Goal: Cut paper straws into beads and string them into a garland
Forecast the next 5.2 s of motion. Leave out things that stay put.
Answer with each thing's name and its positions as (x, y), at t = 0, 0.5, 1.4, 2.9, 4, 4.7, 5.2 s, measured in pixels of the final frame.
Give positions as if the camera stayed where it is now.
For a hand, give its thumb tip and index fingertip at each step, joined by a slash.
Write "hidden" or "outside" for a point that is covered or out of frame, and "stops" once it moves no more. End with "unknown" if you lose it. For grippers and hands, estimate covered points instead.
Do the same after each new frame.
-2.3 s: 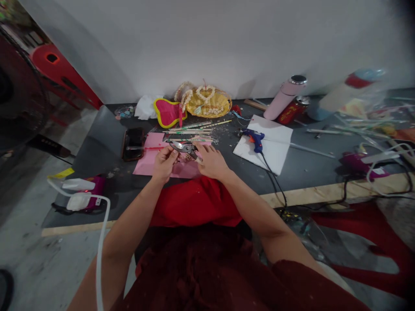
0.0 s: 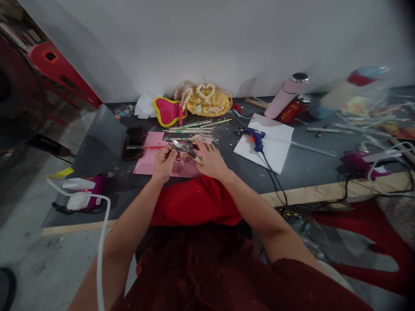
red-handled metal shears: (185, 147) (184, 148) (185, 147) (185, 147) (188, 146) (205, 140) (205, 142)
left hand: (177, 149)/(178, 153) (178, 150)/(178, 155) (178, 150)/(177, 152) (177, 149)/(179, 152) (173, 146)/(175, 148) (179, 151)/(178, 145) (175, 150)/(174, 144)
right hand: (195, 160)/(195, 140) (197, 161)/(195, 145) (195, 160)/(197, 156) (196, 160)/(194, 151) (198, 157)/(196, 144) (207, 151)/(211, 139) (204, 152)/(211, 142)

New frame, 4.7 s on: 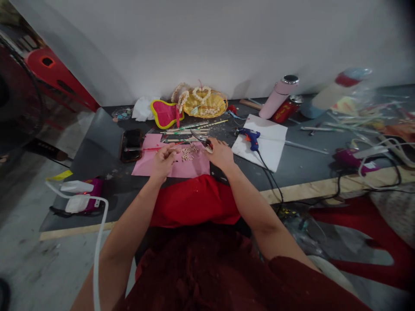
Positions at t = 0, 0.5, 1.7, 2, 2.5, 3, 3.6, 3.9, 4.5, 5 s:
short paper straw: (172, 149) (169, 148) (171, 148) (171, 148) (173, 151) (176, 150) (176, 149) (182, 155) stops
left hand: (177, 152)/(176, 146) (173, 151)/(172, 145) (175, 152)/(175, 148) (175, 152)/(176, 148) (176, 154)/(178, 151) (177, 154)/(179, 151) (177, 152)/(179, 149) (184, 156)/(185, 158) stops
right hand: (204, 151)/(208, 140) (202, 153)/(208, 143) (204, 125)/(200, 119) (204, 126)/(199, 123) (210, 124)/(207, 124) (201, 123)/(200, 124) (187, 144)/(185, 147) (187, 155)/(182, 157) (188, 155)/(184, 153) (187, 156)/(186, 157)

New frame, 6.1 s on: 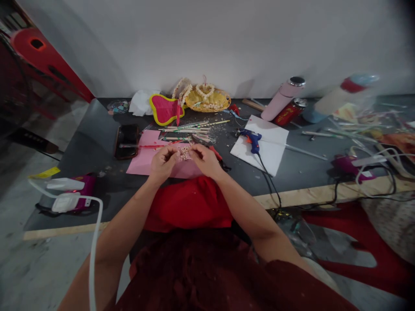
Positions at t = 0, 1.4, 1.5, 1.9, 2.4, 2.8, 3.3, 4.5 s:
short paper straw: (178, 150) (186, 156) (185, 156) (184, 155) (185, 154) (177, 150) (180, 153) (183, 156)
left hand: (179, 154)/(179, 153) (186, 160)/(186, 159) (186, 159)/(185, 158) (185, 158)/(183, 156) (186, 159)/(184, 156) (179, 154)/(178, 149) (181, 156)/(181, 153) (186, 159)/(184, 161)
right hand: (191, 153)/(189, 153) (189, 159)/(188, 162) (189, 158)/(188, 161) (188, 158)/(186, 159) (190, 159)/(188, 161) (195, 154)/(190, 153) (189, 160)/(187, 159) (186, 157)/(184, 158)

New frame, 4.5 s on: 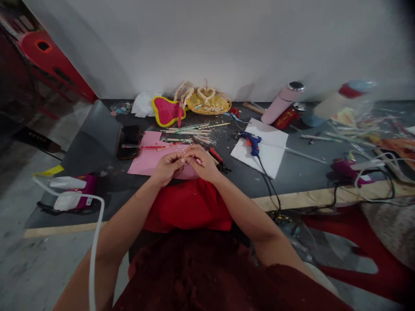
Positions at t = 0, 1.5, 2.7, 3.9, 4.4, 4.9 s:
red-handled metal shears: (204, 144) (204, 144) (207, 141) (186, 144) (185, 149) (185, 149)
short paper straw: (184, 156) (186, 156) (173, 148) (163, 143) (167, 147) (169, 149)
left hand: (187, 160)/(185, 162) (187, 159)/(186, 162) (176, 151)/(176, 155) (165, 145)/(164, 148) (171, 149)/(171, 151) (173, 150)/(172, 153)
right hand: (187, 158)/(185, 159) (190, 158)/(187, 159) (211, 146)/(210, 147) (201, 161)/(194, 151) stops

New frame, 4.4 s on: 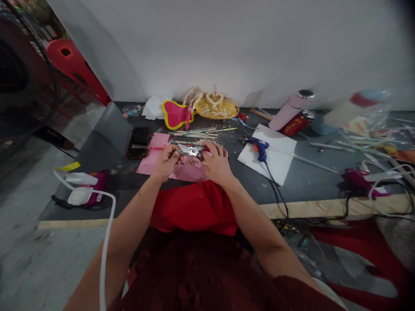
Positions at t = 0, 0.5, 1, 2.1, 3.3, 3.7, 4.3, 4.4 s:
red-handled metal shears: (194, 151) (194, 151) (192, 151) (191, 153) (192, 151) (201, 146) stops
left hand: (181, 150)/(180, 153) (182, 152)/(181, 155) (182, 152)/(182, 156) (184, 155)/(181, 154) (184, 153)/(181, 154) (184, 153)/(181, 153) (185, 160)/(186, 159) (185, 160)/(186, 159)
right hand: (206, 163)/(200, 155) (206, 162)/(199, 155) (205, 163)/(200, 157) (205, 165)/(199, 144) (206, 160)/(201, 149) (208, 158)/(208, 143) (207, 158)/(205, 152) (207, 157)/(205, 152)

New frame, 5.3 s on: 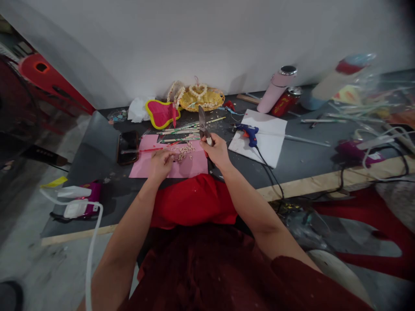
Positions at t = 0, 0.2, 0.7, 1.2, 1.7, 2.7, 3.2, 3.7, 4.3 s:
red-handled metal shears: (201, 129) (204, 126) (199, 132) (193, 135) (195, 136) (200, 134) (223, 127) (219, 129) (222, 123)
left hand: (173, 157)/(178, 156) (172, 156)/(176, 155) (190, 166)/(188, 157) (188, 166)/(188, 163) (183, 165)/(184, 161) (184, 163)/(186, 157) (171, 150)/(175, 148) (178, 148)/(179, 149) (171, 146)/(172, 144)

